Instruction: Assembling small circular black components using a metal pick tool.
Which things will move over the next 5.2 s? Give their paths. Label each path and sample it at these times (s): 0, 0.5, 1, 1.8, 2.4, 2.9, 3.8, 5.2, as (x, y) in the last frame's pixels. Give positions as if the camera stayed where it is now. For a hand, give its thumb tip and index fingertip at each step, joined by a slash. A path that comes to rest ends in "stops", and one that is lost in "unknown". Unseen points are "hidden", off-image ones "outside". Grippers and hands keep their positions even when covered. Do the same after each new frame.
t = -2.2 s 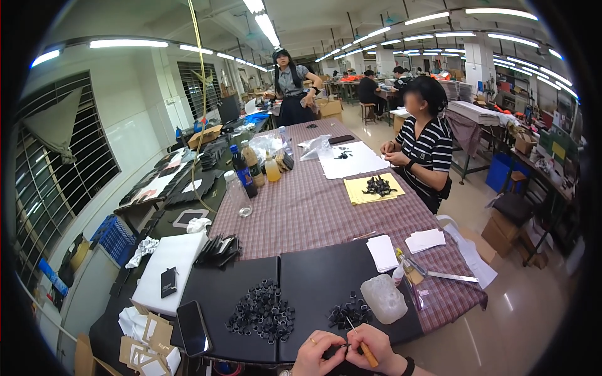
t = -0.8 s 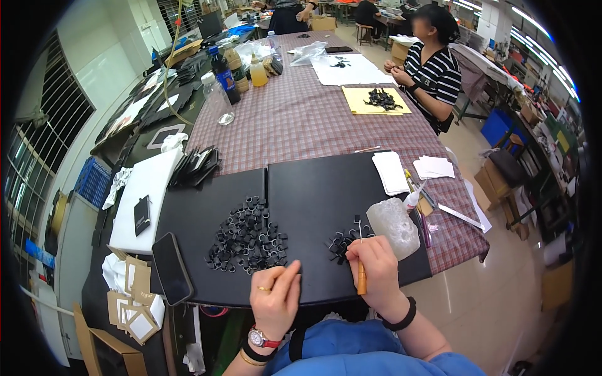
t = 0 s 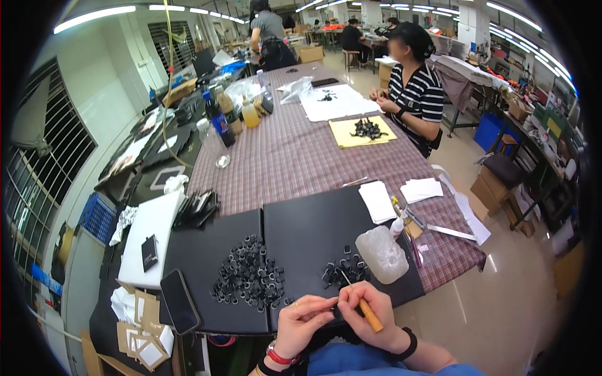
wooden-handled metal pick: (364, 305) (403, 299) (416, 266) (364, 320) (369, 316) (372, 304) (369, 305) (371, 299)
black loop with metal ring: (336, 305) (324, 302) (326, 304) (328, 296) (330, 294) (341, 300) (346, 303) (347, 301)
left hand: (332, 315)/(333, 299) (321, 305)/(326, 298) (321, 309)/(324, 302) (319, 297)/(326, 299) (319, 296)/(326, 299) (338, 304)/(337, 297) (341, 307)/(342, 302) (343, 305)/(341, 300)
right hand: (340, 306)/(351, 306) (383, 286)/(383, 275) (397, 259)/(401, 264) (346, 310)/(345, 308) (353, 306)/(352, 302) (347, 306)/(352, 294) (350, 305)/(355, 299) (351, 304)/(357, 298)

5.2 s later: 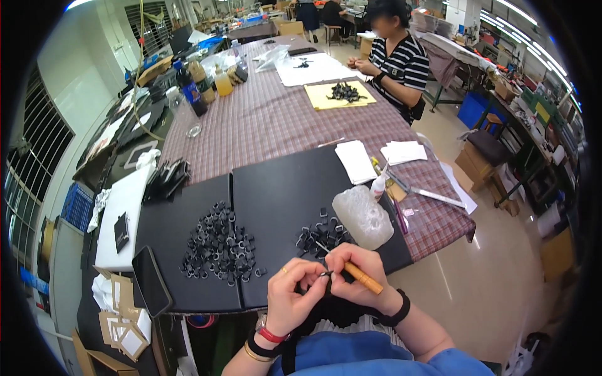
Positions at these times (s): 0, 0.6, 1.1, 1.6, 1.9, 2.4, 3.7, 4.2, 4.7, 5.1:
wooden-handled metal pick: (354, 271) (356, 275) (334, 273) (341, 297) (347, 295) (350, 291) (400, 269) (345, 296) (350, 292) (353, 275)
black loop with metal ring: (326, 274) (272, 272) (272, 269) (268, 267) stops
black loop with metal ring: hidden hidden (314, 253) (308, 265) (312, 264) (305, 272) (303, 273) (306, 271) (307, 269) (317, 274)
left hand: (323, 278)/(321, 272) (267, 280)/(266, 270) (266, 282)/(268, 266) (301, 271)/(306, 252) (304, 275)/(306, 256) (306, 284)/(301, 269) (292, 273)/(303, 270) (292, 277)/(301, 267) (294, 269)/(303, 270) (314, 279)/(312, 267)
right hand: (331, 277)/(338, 269) (336, 265)/(340, 262) (321, 262)/(321, 261) (318, 284)/(329, 292) (320, 278)/(334, 288) (311, 283)/(331, 284) (374, 257)/(376, 253) (324, 292)/(323, 285) (329, 285)/(329, 280) (323, 278)/(327, 263)

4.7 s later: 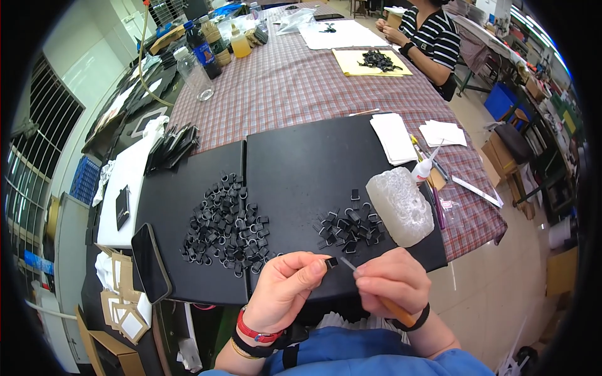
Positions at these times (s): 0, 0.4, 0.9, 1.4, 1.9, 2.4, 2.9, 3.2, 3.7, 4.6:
wooden-handled metal pick: (381, 297) (386, 276) (389, 275) (386, 280) (386, 274) (379, 269) (370, 298) (388, 274) (350, 261) (381, 293)
black loop with metal ring: (331, 263) (342, 269) (346, 275) (356, 277) (352, 277) (340, 273) (342, 286) (279, 257) hidden hidden
black loop with metal ring: hidden hidden hidden hidden hidden hidden hidden hidden (331, 243) (334, 284)
left hand: (316, 262)/(326, 263) (338, 274)/(336, 260) (342, 279)/(340, 267) (349, 281)/(349, 269) (342, 281)/(342, 273) (335, 277)/(334, 272) (339, 291)/(339, 282) (278, 263)/(277, 259) (277, 267)/(273, 248) (330, 289)/(333, 272)
right hand: (356, 285)/(359, 281) (349, 274)/(358, 259) (351, 275)/(361, 262) (356, 276)/(365, 271) (358, 279)/(365, 269) (344, 277)/(355, 266) (347, 289)/(353, 289) (366, 261)/(373, 262) (338, 249)/(339, 247) (341, 281)/(361, 287)

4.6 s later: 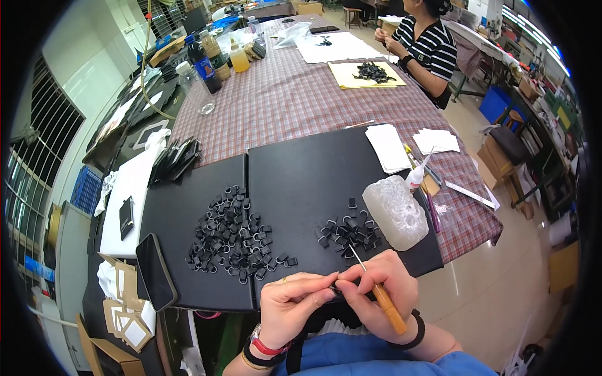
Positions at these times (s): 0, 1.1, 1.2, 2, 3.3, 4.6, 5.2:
wooden-handled metal pick: (380, 294) (450, 242) (452, 259) (369, 304) (374, 282) (375, 289) (348, 278)
black loop with metal ring: (335, 287) (323, 279) (326, 273) (327, 270) (344, 274) (348, 288) (281, 271)
left hand: (332, 293)/(334, 276) (309, 282)/(317, 275) (311, 275)/(320, 271) (313, 272)/(323, 270) (335, 278)/(337, 270) (341, 287)/(339, 280) (279, 279)/(280, 273)
right hand: (342, 284)/(361, 288) (435, 221)/(424, 236) (432, 236)/(420, 242) (347, 300)/(349, 294) (348, 274)/(352, 266) (352, 283)/(356, 279) (338, 273)/(334, 258)

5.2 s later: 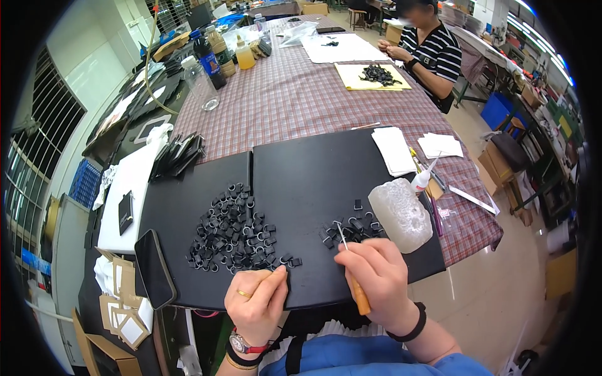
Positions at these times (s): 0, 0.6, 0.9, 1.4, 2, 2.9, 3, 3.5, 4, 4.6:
wooden-handled metal pick: (354, 279) (348, 285) (354, 316) (388, 323) (461, 254) (386, 313) (382, 312) (386, 307) (390, 290) (387, 291)
black loop with metal ring: hidden (328, 265) (326, 271) (349, 301) (321, 280) (341, 277) (342, 278) (345, 276) (353, 283) (362, 286)
left hand: (283, 279)/(285, 273) (286, 280)/(285, 270) (323, 293)/(320, 270) (346, 309)/(347, 293) (307, 288)/(314, 278) (325, 282)/(331, 283) (326, 282)/(331, 282) (328, 282)/(332, 282) (347, 291)/(345, 280) (352, 293)/(349, 285)
right hand: (344, 274)/(341, 259) (338, 272)/(336, 266) (339, 304)/(338, 300) (354, 312)/(365, 315) (440, 243)/(434, 238) (362, 305)/(361, 303) (359, 303)/(358, 300) (361, 299)/(362, 295) (358, 290)/(363, 278) (360, 286)/(367, 279)

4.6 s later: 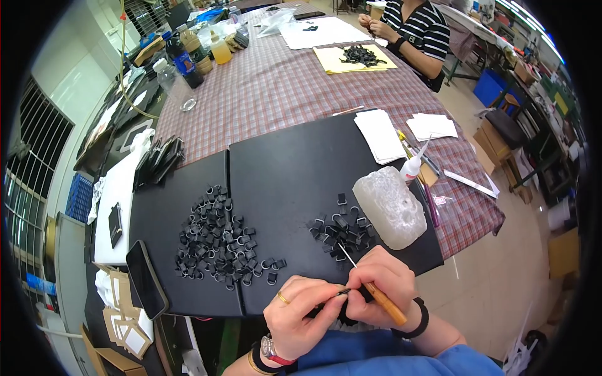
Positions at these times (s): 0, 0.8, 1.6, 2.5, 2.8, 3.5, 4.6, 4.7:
wooden-handled metal pick: (375, 292) (369, 311) (365, 295) (357, 321) (350, 327) (369, 327) (386, 310) (385, 308)
black loop with metal ring: (344, 291) (343, 310) (286, 286) (281, 274) stops
black loop with metal ring: hidden hidden (341, 267) (329, 278) (316, 287) (325, 288) (336, 295) (337, 294)
left hand: (338, 295)/(334, 288) (337, 312)/(337, 304) (288, 295)/(291, 284) (325, 299)/(322, 272) (310, 295)/(305, 276) (321, 289)/(314, 277) (330, 300)/(325, 285) (331, 297)/(326, 281)
right hand: (347, 287)/(352, 282) (339, 311)/(349, 302) (347, 285)/(346, 278) (332, 304)/(336, 301) (329, 327)/(331, 321) (338, 309)/(347, 307) (341, 296)/(359, 296) (341, 297)/(357, 296)

